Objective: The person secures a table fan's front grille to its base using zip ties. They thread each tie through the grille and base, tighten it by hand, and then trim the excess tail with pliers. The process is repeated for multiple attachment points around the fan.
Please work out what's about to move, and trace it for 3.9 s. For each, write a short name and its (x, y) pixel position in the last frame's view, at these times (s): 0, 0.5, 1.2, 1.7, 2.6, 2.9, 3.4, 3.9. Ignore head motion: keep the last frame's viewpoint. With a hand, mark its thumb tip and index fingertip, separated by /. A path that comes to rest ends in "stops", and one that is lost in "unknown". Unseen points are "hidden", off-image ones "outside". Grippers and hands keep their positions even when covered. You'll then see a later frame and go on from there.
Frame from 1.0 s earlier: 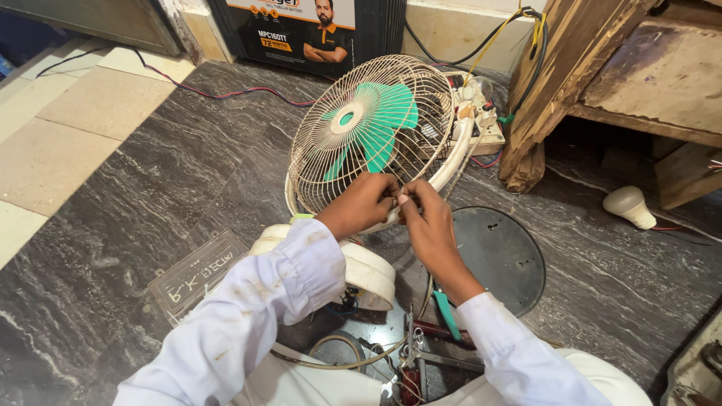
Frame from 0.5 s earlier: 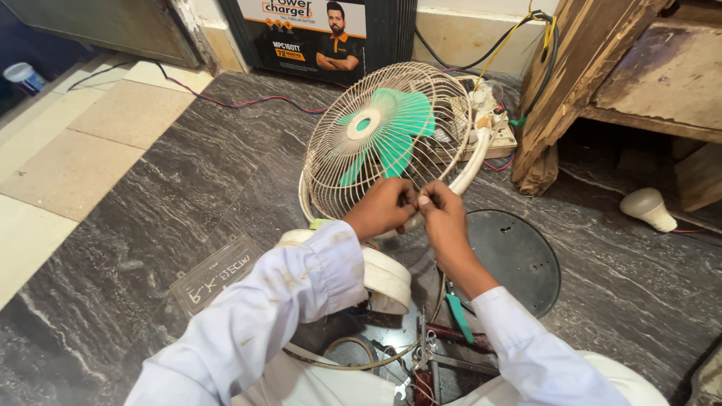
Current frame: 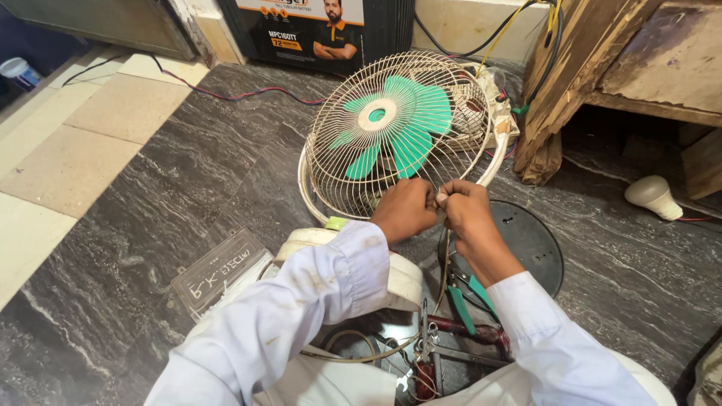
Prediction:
white table fan with wire grille and green blades: (398, 138) (399, 138) (401, 134) (410, 131) (410, 132) (413, 136) stops
left hand: (432, 213)/(423, 207) (444, 209)/(430, 208) (456, 217)/(441, 206) (463, 213)/(452, 193) (453, 207)/(447, 198) (448, 210)/(447, 200) (449, 211)/(442, 204) (457, 223)/(452, 215)
right hand: (440, 197)/(437, 200) (448, 201)/(444, 202) (452, 193)/(448, 196) (461, 186)/(454, 192) (466, 195)/(463, 194) (467, 198)/(464, 197) (468, 197)/(465, 196) (468, 210)/(467, 207)

